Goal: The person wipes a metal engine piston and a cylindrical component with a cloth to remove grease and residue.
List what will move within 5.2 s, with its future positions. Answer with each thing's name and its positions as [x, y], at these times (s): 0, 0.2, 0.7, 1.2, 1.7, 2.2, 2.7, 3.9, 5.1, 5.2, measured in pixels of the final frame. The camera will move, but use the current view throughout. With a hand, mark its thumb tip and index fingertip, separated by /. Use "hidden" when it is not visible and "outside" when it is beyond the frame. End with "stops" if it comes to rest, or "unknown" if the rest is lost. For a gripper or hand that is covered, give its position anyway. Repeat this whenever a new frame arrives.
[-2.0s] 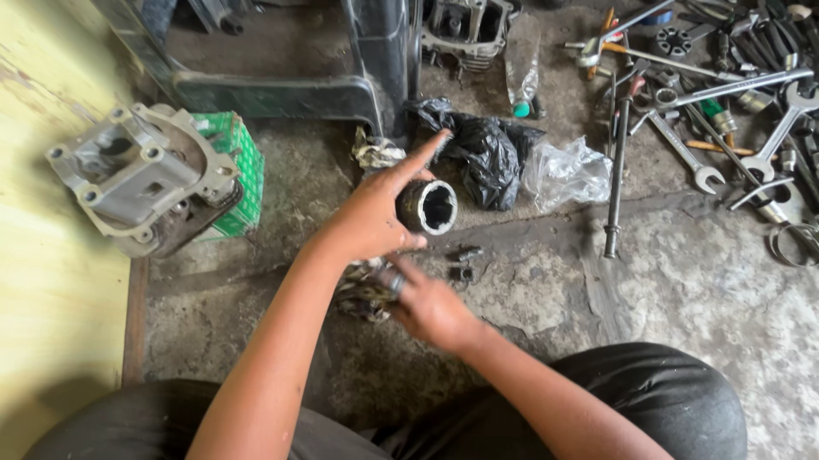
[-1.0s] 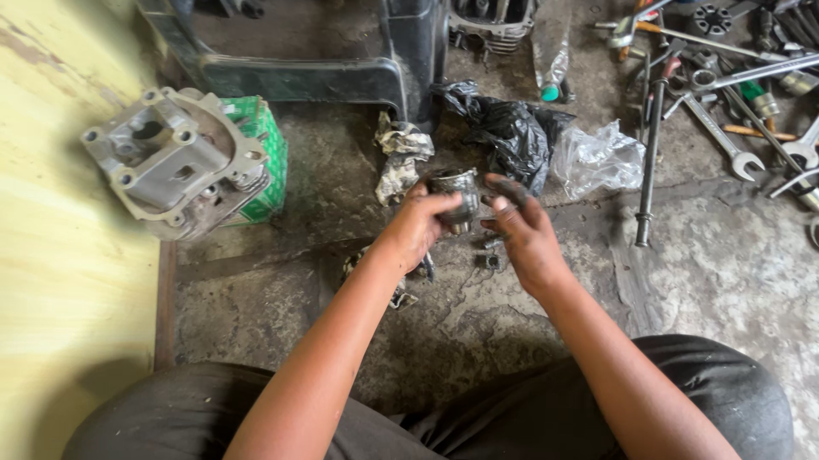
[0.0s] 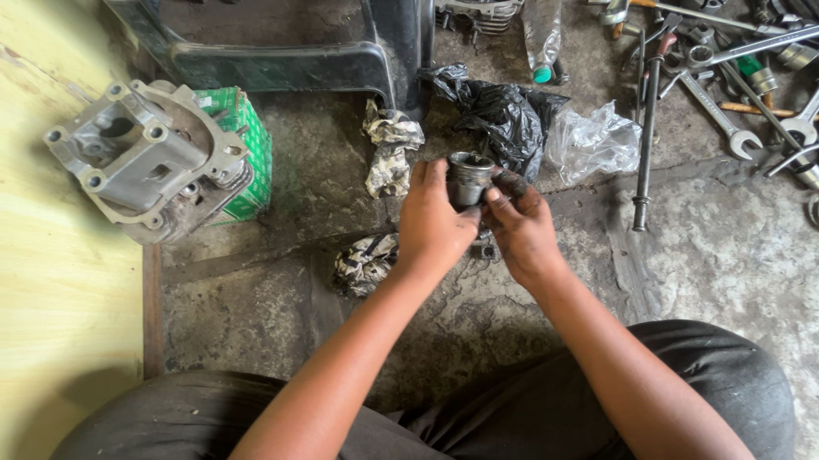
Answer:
greasy cylindrical metal joint housing: [468, 180] [476, 186] [476, 183] [479, 178] [491, 176] [496, 160] [485, 167] [482, 181] stops
left hand: [472, 211]/[446, 171] [482, 216]/[456, 170] [475, 216]/[456, 181] [480, 214]/[450, 150] [476, 208]/[463, 152] [482, 204]/[486, 138] [464, 207]/[461, 144] [476, 213]/[460, 156] [476, 211]/[458, 169] [473, 214]/[457, 164]
right hand: [492, 194]/[489, 177] [486, 197]/[488, 178] [489, 194]/[492, 180] [502, 184]/[501, 179] [495, 188]/[491, 182] [521, 174]/[513, 173] [503, 186]/[503, 179] [491, 193]/[503, 171] [508, 180]/[508, 176] [511, 181]/[512, 179]

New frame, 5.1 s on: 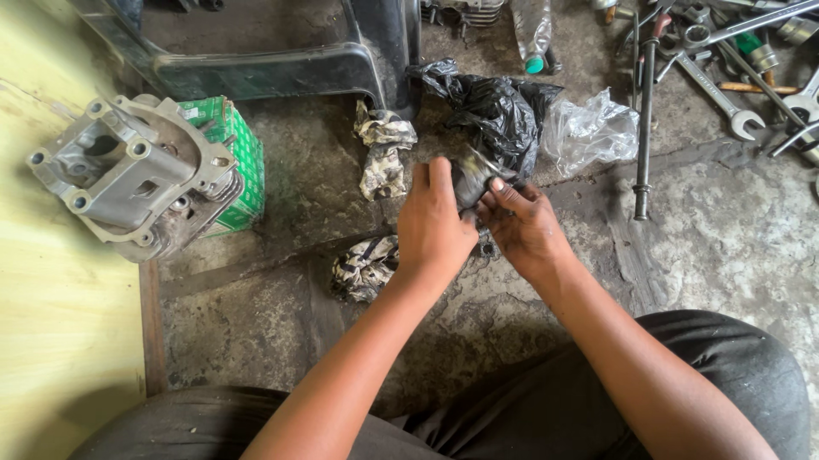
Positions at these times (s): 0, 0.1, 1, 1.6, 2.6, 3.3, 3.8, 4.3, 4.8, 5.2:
greasy cylindrical metal joint housing: [471, 179] [471, 181] [467, 180] [470, 196] [216, 124] [222, 126] [235, 123] [407, 228] [432, 263] [461, 276]
crumpled grease-blackened rag: [365, 268] [365, 268] [365, 268] [365, 268] [365, 268] [381, 276] [347, 263] [337, 270] stops
left hand: [468, 213]/[447, 171] [465, 216]/[445, 167] [467, 215]/[448, 159] [493, 222]/[462, 159] [281, 100]/[168, 107] [310, 98]/[196, 78] [320, 98]/[207, 73] [417, 240]/[404, 153] [420, 258]/[420, 201] [377, 156]/[386, 136]
right hand: [498, 180]/[499, 175] [502, 181]/[504, 178] [492, 184]/[492, 184] [494, 184]/[485, 182] [399, 298]/[390, 255] [372, 305]/[370, 293] [356, 246]/[352, 238] [592, 188]/[502, 176] [579, 163]/[518, 162] [554, 165]/[513, 165]

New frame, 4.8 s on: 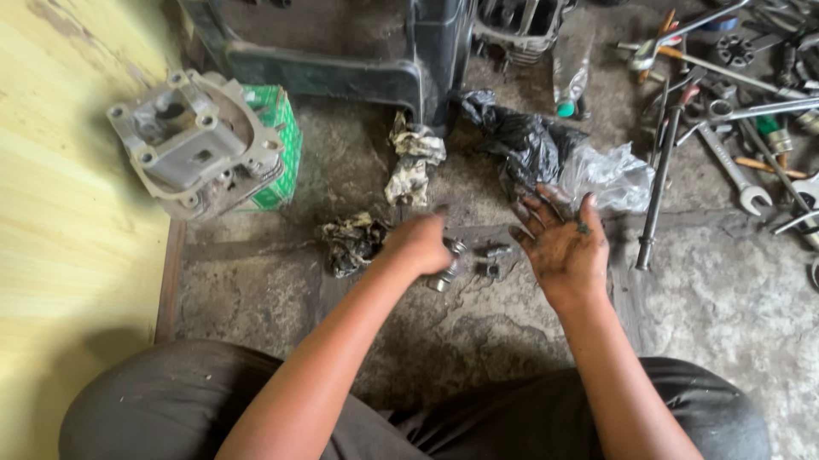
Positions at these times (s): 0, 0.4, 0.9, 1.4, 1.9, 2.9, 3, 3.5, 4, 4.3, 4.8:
greasy cylindrical metal joint housing: [445, 262] [483, 287] stops
large leopard-print cloth: [413, 160] [424, 161] [433, 208] [453, 224] [499, 262] [545, 242] [543, 234] [536, 240] [522, 235] [433, 261] [452, 321]
left hand: [432, 258]/[441, 206] [409, 158]/[421, 142] [420, 91]/[423, 84] [496, 128]/[466, 105] [673, 398]/[733, 320] [519, 253]/[533, 218] [544, 279]/[556, 240] [544, 268]/[541, 208] [503, 236]/[493, 181] [456, 225]/[483, 159] [536, 253]/[542, 205]
right hand: [595, 195]/[539, 185] [571, 193]/[534, 187] [586, 194]/[542, 186] [568, 227]/[530, 226] [531, 223]/[500, 216] [546, 212]/[521, 205] [551, 210]/[526, 205] [542, 209]/[519, 212] [521, 213]/[509, 213] [515, 312]/[495, 312] [447, 333]/[430, 313]

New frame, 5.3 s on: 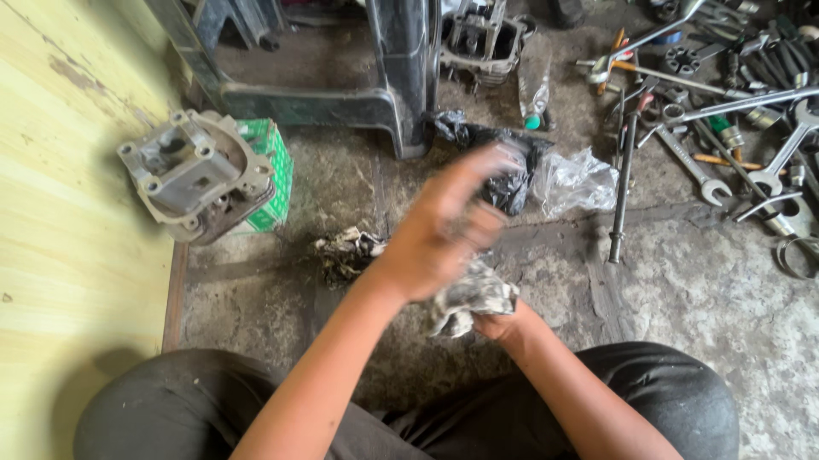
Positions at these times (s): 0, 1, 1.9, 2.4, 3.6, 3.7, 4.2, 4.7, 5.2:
large leopard-print cloth: [468, 291] [502, 245] [455, 229] [478, 251] [453, 230] [453, 228] [420, 226] [433, 214] [437, 219]
left hand: [501, 223]/[510, 160] [484, 209]/[474, 164] [431, 193]/[442, 191] [501, 233]/[511, 222] [468, 204]/[480, 217] [467, 206]/[480, 217] [422, 196]/[438, 201] [449, 195]/[447, 183] [440, 210]/[448, 206]
right hand: [447, 290]/[437, 280] [500, 214]/[492, 220] [464, 273]/[457, 249] [477, 219]/[541, 190] [548, 229]/[502, 183] [482, 240]/[494, 188] [410, 300]/[425, 270] [556, 212]/[491, 181] [466, 262]/[456, 203]

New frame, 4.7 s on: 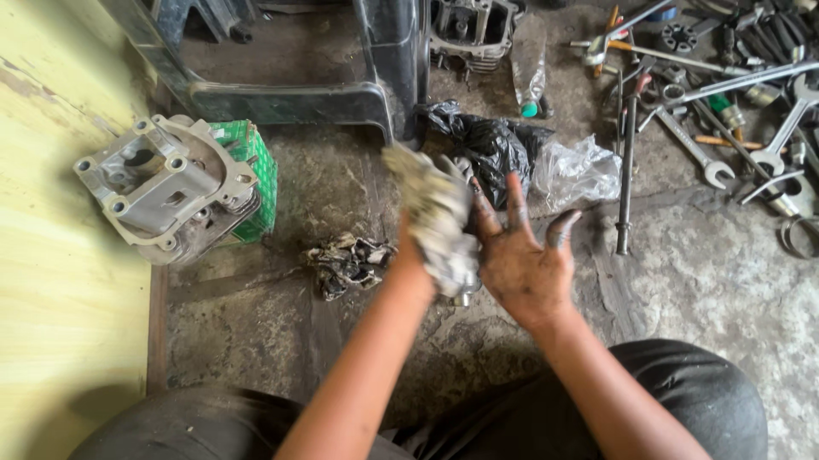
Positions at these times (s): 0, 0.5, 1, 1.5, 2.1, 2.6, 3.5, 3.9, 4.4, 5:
large leopard-print cloth: [435, 220] [439, 225] [480, 228] [456, 241] [467, 239] [446, 244] [503, 222] [483, 246] [453, 219] [438, 198]
left hand: [451, 198]/[449, 184] [441, 213]/[449, 207] [457, 198]/[476, 201] [431, 209]/[456, 209] [455, 220]/[480, 226] [439, 216]/[453, 212] [511, 250]/[508, 212] [494, 264]/[479, 227] [450, 209]/[460, 197] [420, 170]/[435, 176]
right hand: [571, 213]/[496, 181] [478, 275]/[459, 207] [531, 214]/[469, 206] [488, 250]/[450, 240] [561, 230]/[519, 185] [572, 239]/[531, 178] [558, 204]/[514, 177] [473, 238]/[461, 209] [522, 211]/[519, 194] [516, 217]/[538, 171]

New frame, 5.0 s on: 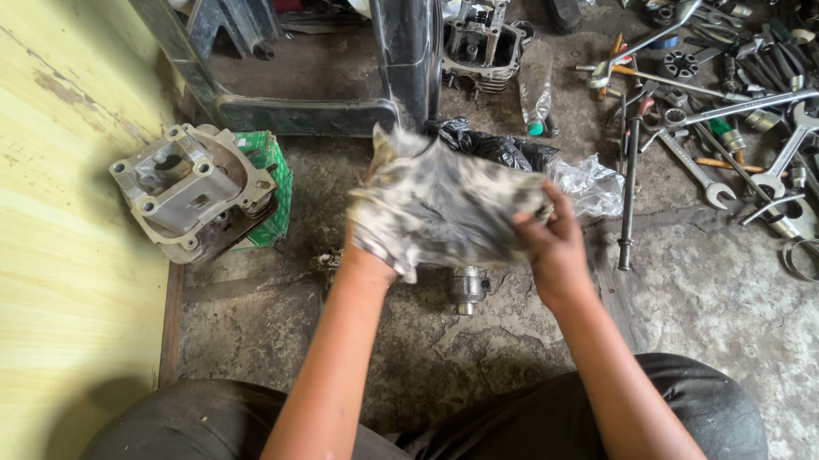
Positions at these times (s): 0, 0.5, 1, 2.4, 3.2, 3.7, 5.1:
large leopard-print cloth: [442, 204] [521, 256] [492, 269] [573, 264] [562, 247] [567, 255] [433, 200]
left hand: [425, 178]/[439, 184] [529, 278]/[587, 211] [443, 195]/[440, 162] [548, 255]/[574, 209] [521, 254]/[514, 223] [524, 271]/[522, 260] [375, 193]/[359, 184]
right hand: [516, 224]/[538, 181] [518, 237]/[549, 201] [485, 248]/[480, 209] [562, 214]/[540, 214] [585, 204]/[560, 209] [586, 211]/[556, 209] [535, 209]/[525, 200]

